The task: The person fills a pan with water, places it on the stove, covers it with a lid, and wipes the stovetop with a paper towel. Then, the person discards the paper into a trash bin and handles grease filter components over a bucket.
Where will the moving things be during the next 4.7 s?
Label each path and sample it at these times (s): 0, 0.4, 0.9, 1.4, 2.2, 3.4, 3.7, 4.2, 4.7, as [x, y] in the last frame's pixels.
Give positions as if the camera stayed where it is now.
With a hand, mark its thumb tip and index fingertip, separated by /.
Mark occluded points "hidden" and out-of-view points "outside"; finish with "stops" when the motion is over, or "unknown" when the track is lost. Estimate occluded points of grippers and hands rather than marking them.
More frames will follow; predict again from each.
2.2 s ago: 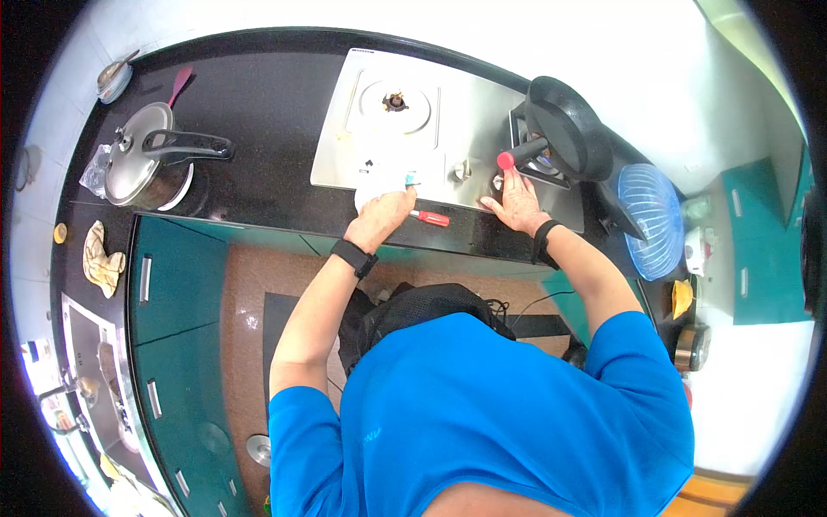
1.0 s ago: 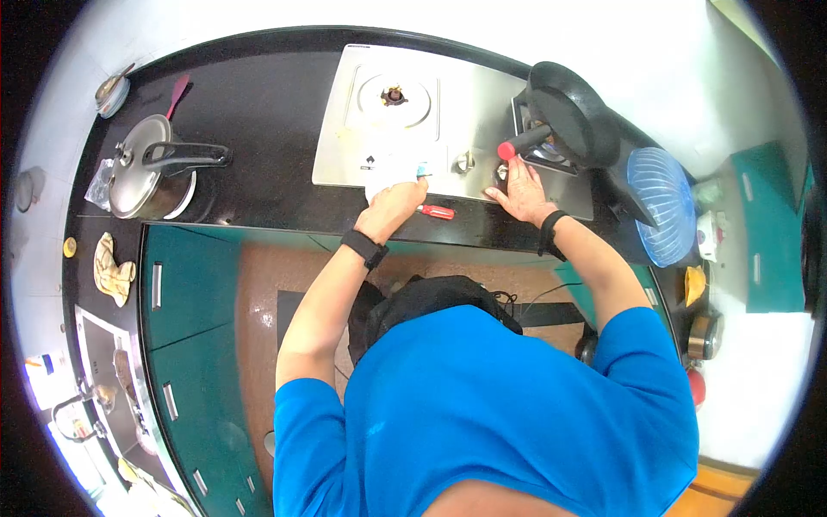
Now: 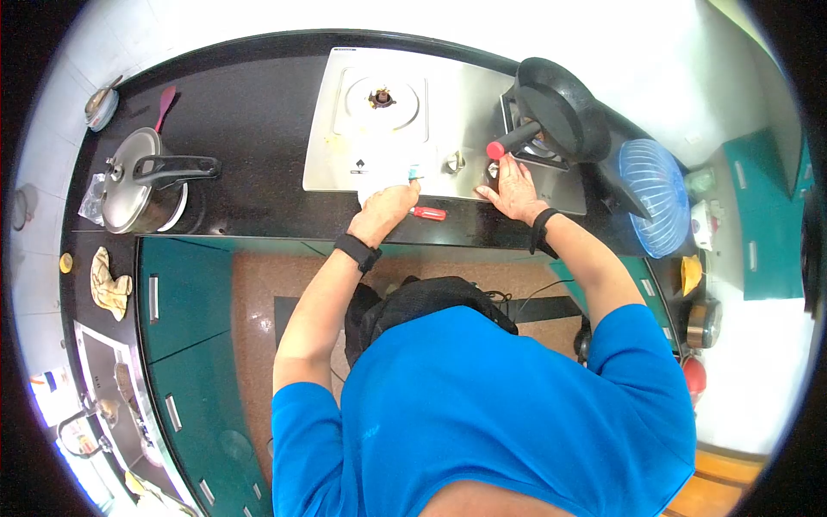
small teal lighter-like tool: [415, 172] [415, 172] [399, 172] [212, 192] hidden hidden hidden hidden hidden
left hand: [412, 184]/[402, 189] [415, 184]/[400, 193] [399, 166]/[390, 159] [214, 199]/[196, 190] unknown

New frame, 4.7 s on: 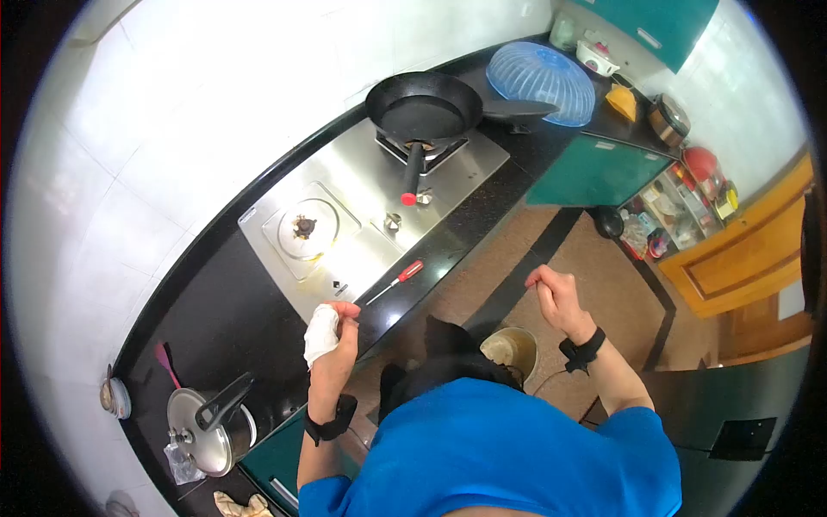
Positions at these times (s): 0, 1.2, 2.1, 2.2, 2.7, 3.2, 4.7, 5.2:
dark gray wok lid: [519, 110] [508, 122] [509, 93] [509, 92] [501, 10] [439, 82] [425, 107] [425, 107]
white paper towel: hidden hidden [530, 100] [530, 100] [529, 97] [527, 93] [480, 118] [453, 162]
left hand: [348, 315]/[353, 309] [522, 146]/[515, 136] [521, 108]/[523, 95] [522, 108]/[524, 92] [537, 43]/[535, 33] [456, 48]/[449, 54] [458, 93]/[439, 92] [417, 135]/[404, 138]
right hand: [544, 280]/[534, 280] [532, 127]/[530, 121] [535, 102]/[529, 104] [538, 98]/[531, 101] [566, 38]/[554, 31] [539, 95]/[535, 91] [483, 124]/[481, 127] [460, 176]/[459, 176]

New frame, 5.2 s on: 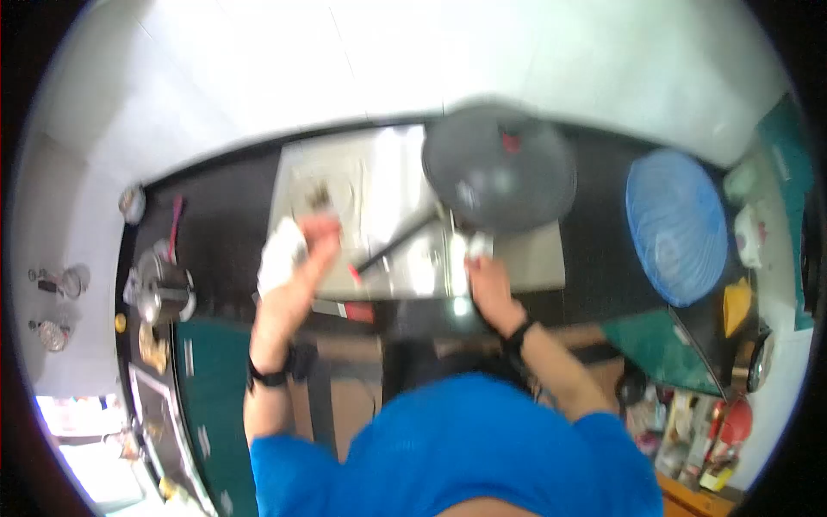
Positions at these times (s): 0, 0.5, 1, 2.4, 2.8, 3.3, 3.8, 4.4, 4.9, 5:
white paper towel: [479, 247] [447, 270] [407, 275] [327, 228] [299, 231] [290, 186] [286, 212] [285, 237] [295, 234] [278, 236]
left hand: [334, 240]/[333, 227] [256, 250]/[261, 242] [263, 268]/[267, 258] [218, 311]/[221, 302] [218, 309]/[220, 301] [213, 323]/[215, 316] [211, 321]/[214, 315] [212, 325]/[215, 317] [213, 325]/[216, 318] [223, 319]/[225, 310]
right hand: [471, 269]/[473, 266] [449, 266]/[445, 259] [416, 261]/[413, 259] [332, 231]/[329, 227] [302, 235]/[298, 232] [290, 183]/[288, 180] [290, 206]/[285, 206] [291, 233]/[285, 235] [299, 230]/[294, 231] [280, 231]/[279, 226]

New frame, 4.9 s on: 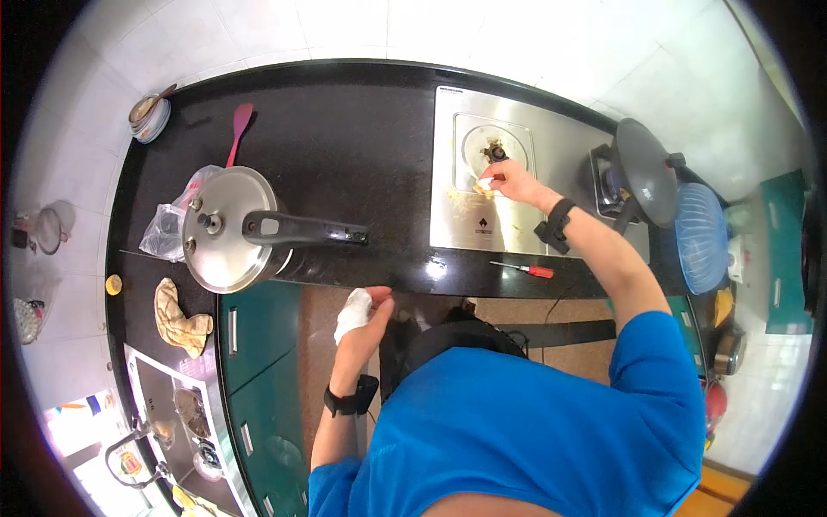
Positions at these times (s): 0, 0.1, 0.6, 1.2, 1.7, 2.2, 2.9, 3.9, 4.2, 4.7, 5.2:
white paper towel: [485, 186] [474, 184] [463, 205] [473, 216] [466, 230] [498, 177] [514, 140] [465, 93] [444, 110] [443, 168] [459, 202]
left hand: [389, 299]/[386, 287] [409, 288]/[406, 276] [440, 223]/[437, 214] [455, 227]/[451, 219] [460, 226]/[460, 218] [442, 258]/[448, 241] [387, 281]/[388, 268] [353, 309]/[351, 300] [345, 320]/[343, 309] [341, 326]/[341, 316] [335, 325]/[336, 313]
right hand: [495, 184]/[484, 183] [485, 180]/[478, 173] [486, 206]/[482, 196] [496, 214]/[489, 205] [478, 235]/[477, 224] [501, 181]/[503, 174] [524, 151]/[518, 144] [474, 94]/[471, 92] [454, 106]/[450, 105] [454, 162]/[448, 162] [468, 192]/[463, 190]

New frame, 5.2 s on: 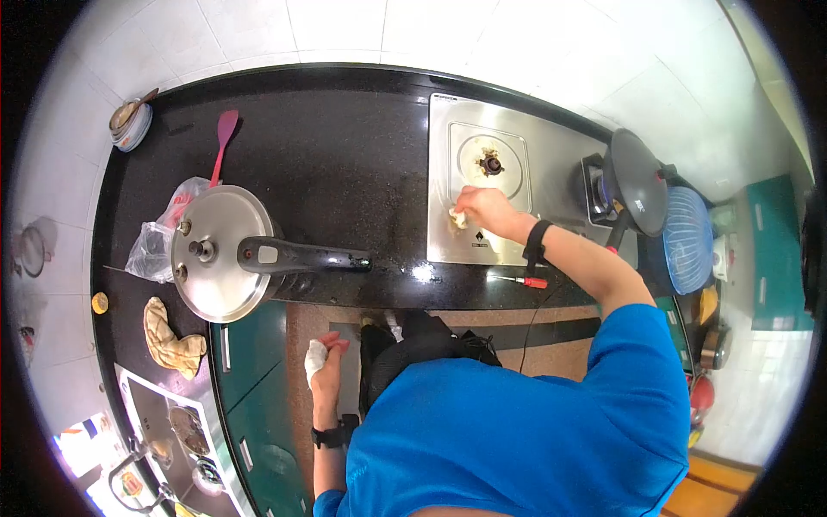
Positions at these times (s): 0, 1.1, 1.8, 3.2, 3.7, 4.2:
white paper towel: [457, 217] [502, 210] [442, 214] [440, 246] [484, 253] [414, 260]
left hand: [335, 345]/[335, 333] [314, 320]/[318, 308] [324, 316]/[327, 303] [335, 336]/[338, 325] [326, 339]/[330, 328] [327, 341]/[328, 329]
right hand: [467, 207]/[462, 205] [510, 212]/[506, 210] [454, 217]/[452, 214] [449, 252]/[451, 247] [488, 260]/[488, 256] [427, 262]/[425, 255]

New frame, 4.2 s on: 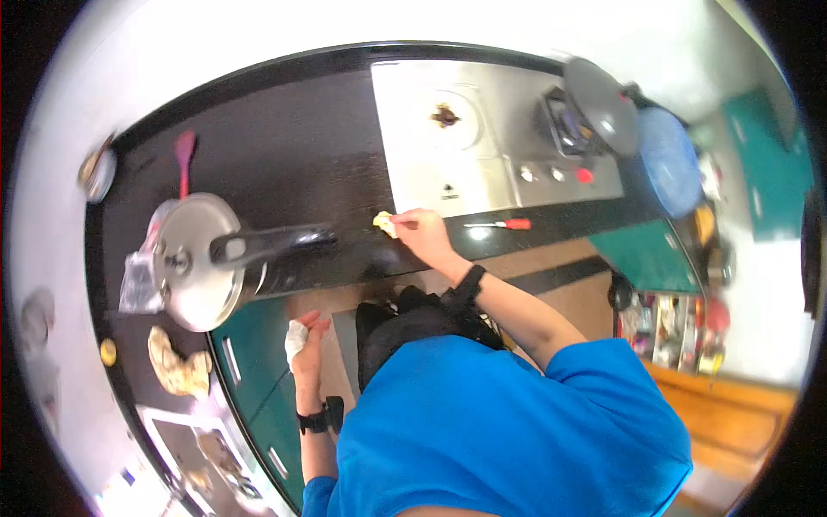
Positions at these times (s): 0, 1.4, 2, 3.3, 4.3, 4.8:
white paper towel: [384, 224] [355, 482] [379, 499] hidden hidden [405, 487]
left hand: [317, 324]/[316, 312] outside outside outside outside outside
right hand: [397, 223]/[394, 216] outside outside [257, 516]/[256, 513] [213, 438]/[209, 427] outside

